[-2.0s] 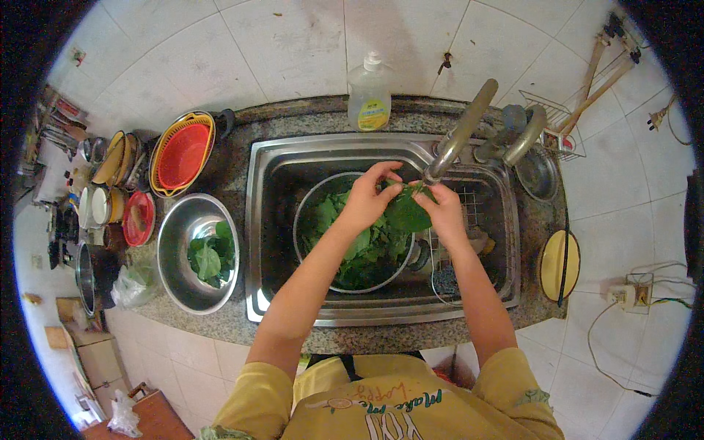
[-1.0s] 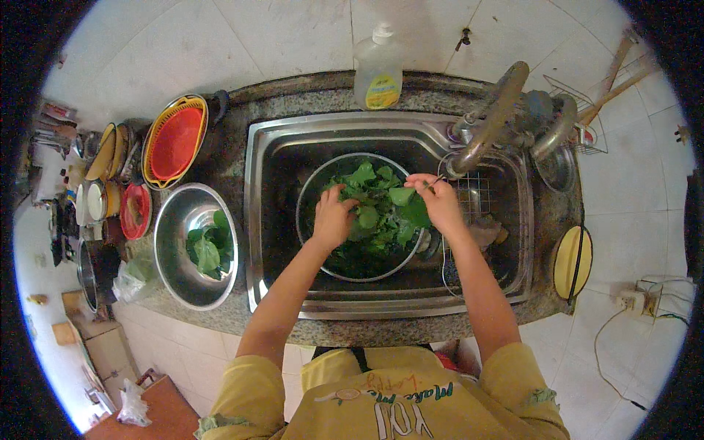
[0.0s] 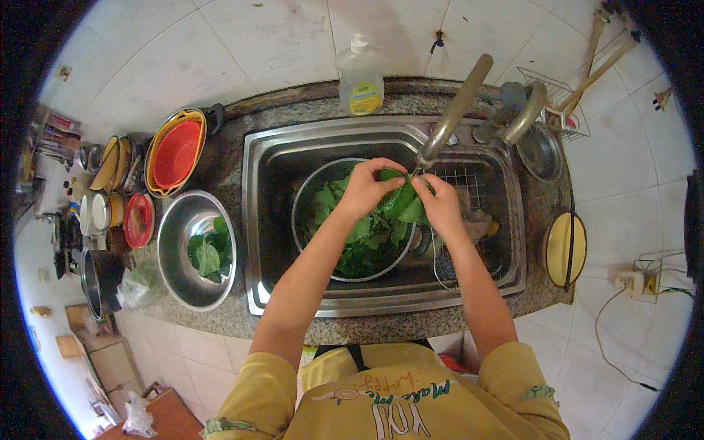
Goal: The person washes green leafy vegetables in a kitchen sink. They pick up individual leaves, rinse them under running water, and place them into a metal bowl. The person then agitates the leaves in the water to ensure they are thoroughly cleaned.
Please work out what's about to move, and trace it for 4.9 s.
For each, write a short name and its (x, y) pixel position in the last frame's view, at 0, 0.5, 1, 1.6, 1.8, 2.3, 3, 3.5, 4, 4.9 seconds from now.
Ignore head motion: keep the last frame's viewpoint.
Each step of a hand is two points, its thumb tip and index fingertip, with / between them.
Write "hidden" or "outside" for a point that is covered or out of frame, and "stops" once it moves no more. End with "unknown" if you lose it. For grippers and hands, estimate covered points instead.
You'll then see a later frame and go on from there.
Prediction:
bunch of green leaves: (404, 196) (408, 198) (402, 203) (398, 192) (406, 192) (410, 205) (396, 188) (410, 177) (404, 195) (407, 177)
left hand: (404, 183)/(403, 164) (405, 182)/(401, 171) (395, 180)/(401, 174) (399, 185)/(406, 165) (401, 180)/(414, 161) (424, 179)/(418, 174) (399, 165)/(399, 155) (410, 170)/(408, 161) (402, 180)/(407, 174) (401, 155)/(399, 156)
right hand: (414, 180)/(415, 183) (419, 180)/(416, 179) (409, 183)/(416, 180) (406, 182)/(407, 160) (443, 163)/(442, 155) (365, 210)/(371, 202) (408, 222)/(407, 199) (414, 203)/(421, 185) (417, 179)/(426, 170) (397, 199)/(420, 164)

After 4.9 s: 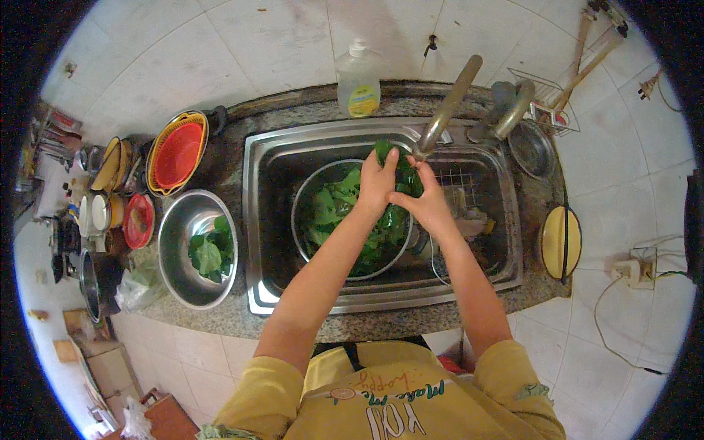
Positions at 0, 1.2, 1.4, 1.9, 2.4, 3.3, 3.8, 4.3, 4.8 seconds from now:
bunch of green leaves: (403, 174) (401, 184) (399, 187) (403, 179) (410, 194) (401, 181) (408, 180) (409, 186) (416, 190)
left hand: (396, 152)/(395, 154) (379, 176)/(379, 173) (394, 185)/(397, 171) (404, 180)/(401, 153) (400, 181)/(401, 167) (388, 173)/(398, 164) (397, 170)/(389, 172) (395, 177)/(395, 172) (390, 168)/(384, 166)
right hand: (393, 195)/(414, 161) (430, 172)/(437, 163) (420, 183)/(422, 169) (412, 187)/(413, 166) (415, 188)/(417, 167) (412, 195)/(410, 185) (424, 190)/(422, 185) (431, 202)/(427, 184) (440, 197)/(438, 181)

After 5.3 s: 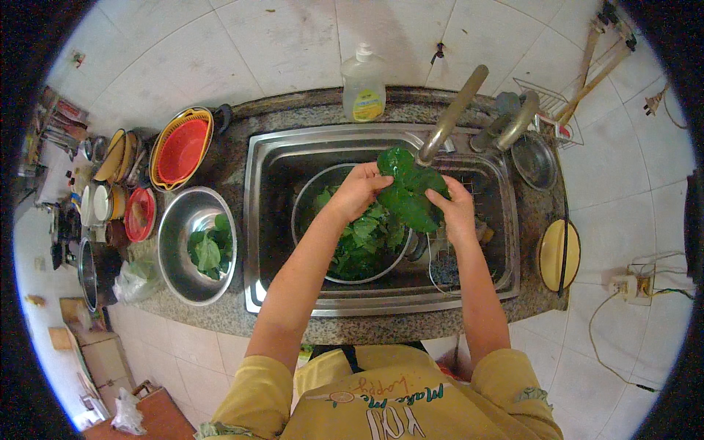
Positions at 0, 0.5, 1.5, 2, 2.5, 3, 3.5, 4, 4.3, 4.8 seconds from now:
bunch of green leaves: (410, 190) (410, 192) (413, 194) (406, 190) (373, 188) (197, 253) (203, 256) stops
small bunch of green leaves: hidden hidden hidden hidden hidden hidden (373, 213) (392, 199) (411, 198) (403, 190)
left hand: (393, 175)/(398, 176) (395, 183)/(394, 171) (403, 189)/(410, 169) (395, 185)/(400, 170) (354, 194)/(368, 184) (184, 268)/(180, 248) (323, 237)/(323, 221) (384, 198)/(385, 199) (405, 204)/(405, 196) (389, 178)/(392, 171)
right hand: (427, 193)/(432, 176) (434, 197)/(435, 187) (427, 185)/(433, 168) (417, 191)/(418, 178) (408, 198)/(407, 192) (351, 218)/(351, 209) (375, 210)/(378, 205) (402, 204)/(402, 189) (406, 209)/(411, 185) (403, 193)/(406, 181)

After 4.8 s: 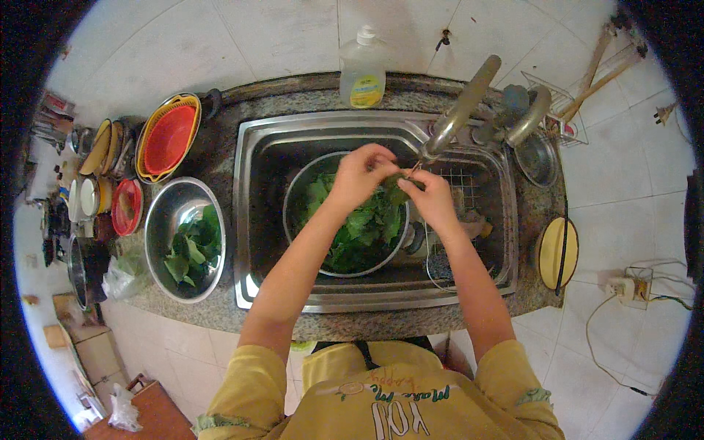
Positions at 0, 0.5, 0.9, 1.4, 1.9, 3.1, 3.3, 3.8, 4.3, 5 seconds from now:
small bunch of green leaves: (399, 181) (393, 189) (391, 188) (397, 180) (405, 183) (414, 178) (409, 174) (410, 182) (403, 185) (396, 185)
left hand: (385, 169)/(388, 161) (356, 207)/(351, 196) (381, 184)/(386, 177) (391, 172)/(390, 157) (396, 180)/(402, 171) (391, 167)/(391, 168) (400, 173)/(399, 167) (398, 174)/(396, 169) (387, 166)/(380, 165) (392, 177)/(387, 167)
right hand: (399, 184)/(402, 171) (400, 184)/(403, 184) (415, 174)/(411, 167) (409, 179)/(407, 175) (413, 173)/(412, 176) (431, 171)/(432, 185) (421, 175)/(419, 178) (421, 183)/(417, 180) (417, 189)/(422, 160) (417, 196)/(404, 180)

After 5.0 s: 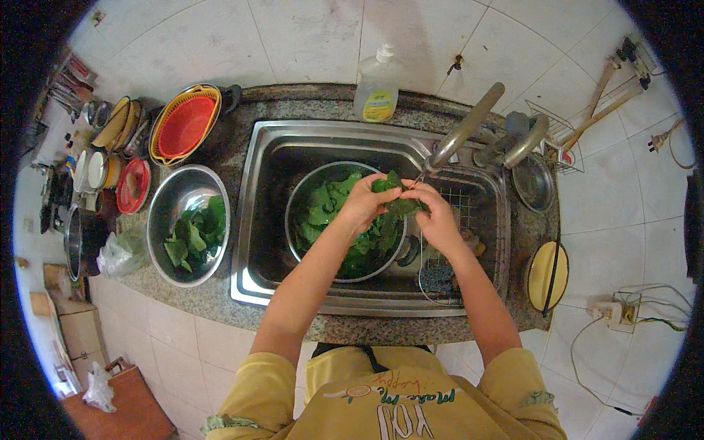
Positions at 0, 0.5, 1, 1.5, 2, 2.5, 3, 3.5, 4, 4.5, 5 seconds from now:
small bunch of green leaves: (399, 197) (406, 196) (405, 187) (409, 188) (416, 185) (427, 190) (402, 180) (334, 212) (188, 235) (196, 248) (196, 248)
large green leaf: hidden hidden hidden hidden hidden (359, 248) (385, 219) (385, 212) (389, 204) (391, 196) (398, 199)
left hand: (396, 190)/(392, 180) (400, 189)/(399, 182) (400, 186)/(406, 176) (396, 187)/(412, 178) (428, 195)/(427, 187) (423, 194)/(430, 183) (399, 180)/(411, 172) (328, 211)/(335, 202) (191, 230)/(179, 225) (389, 198)/(380, 202) (402, 179)/(396, 175)
right hand: (418, 210)/(407, 193) (416, 189)/(420, 182) (408, 186)/(414, 173) (414, 195)/(412, 191) (352, 252)/(349, 249) (365, 240)/(369, 239) (394, 221)/(392, 208) (396, 205)/(396, 199) (401, 194)/(398, 191) (399, 202)/(402, 190) (405, 223)/(403, 209)

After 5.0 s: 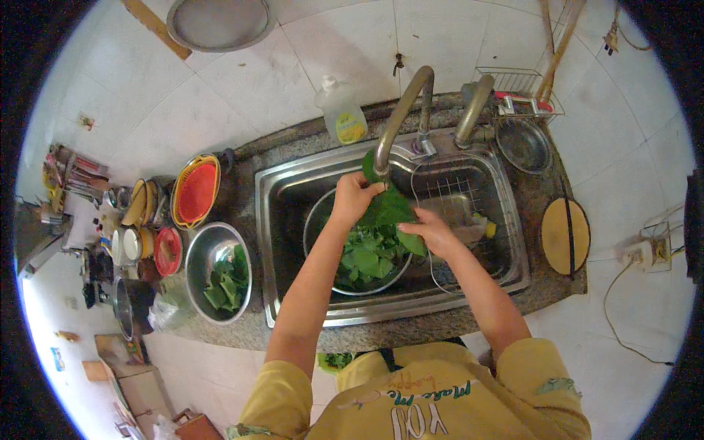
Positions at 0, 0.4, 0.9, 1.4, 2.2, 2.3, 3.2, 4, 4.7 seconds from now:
large green leaf: (388, 206) (383, 200) (383, 204) (391, 197) (393, 194) (387, 193) (392, 192) (375, 207) (376, 211)
left hand: (384, 187)/(379, 185) (373, 191)/(362, 194) (369, 188)/(358, 191) (366, 193)/(377, 186) (372, 180)/(370, 179) (371, 179)/(371, 175) (367, 196)/(376, 183) (370, 185)/(367, 187) (372, 191)/(370, 192)
right hand: (401, 226)/(398, 214) (420, 196)/(419, 181) (405, 188)/(403, 184) (399, 202)/(400, 193) (411, 191)/(398, 193) (401, 197)/(393, 196) (396, 188)/(396, 188) (385, 190)/(384, 184) (384, 193)/(384, 196)

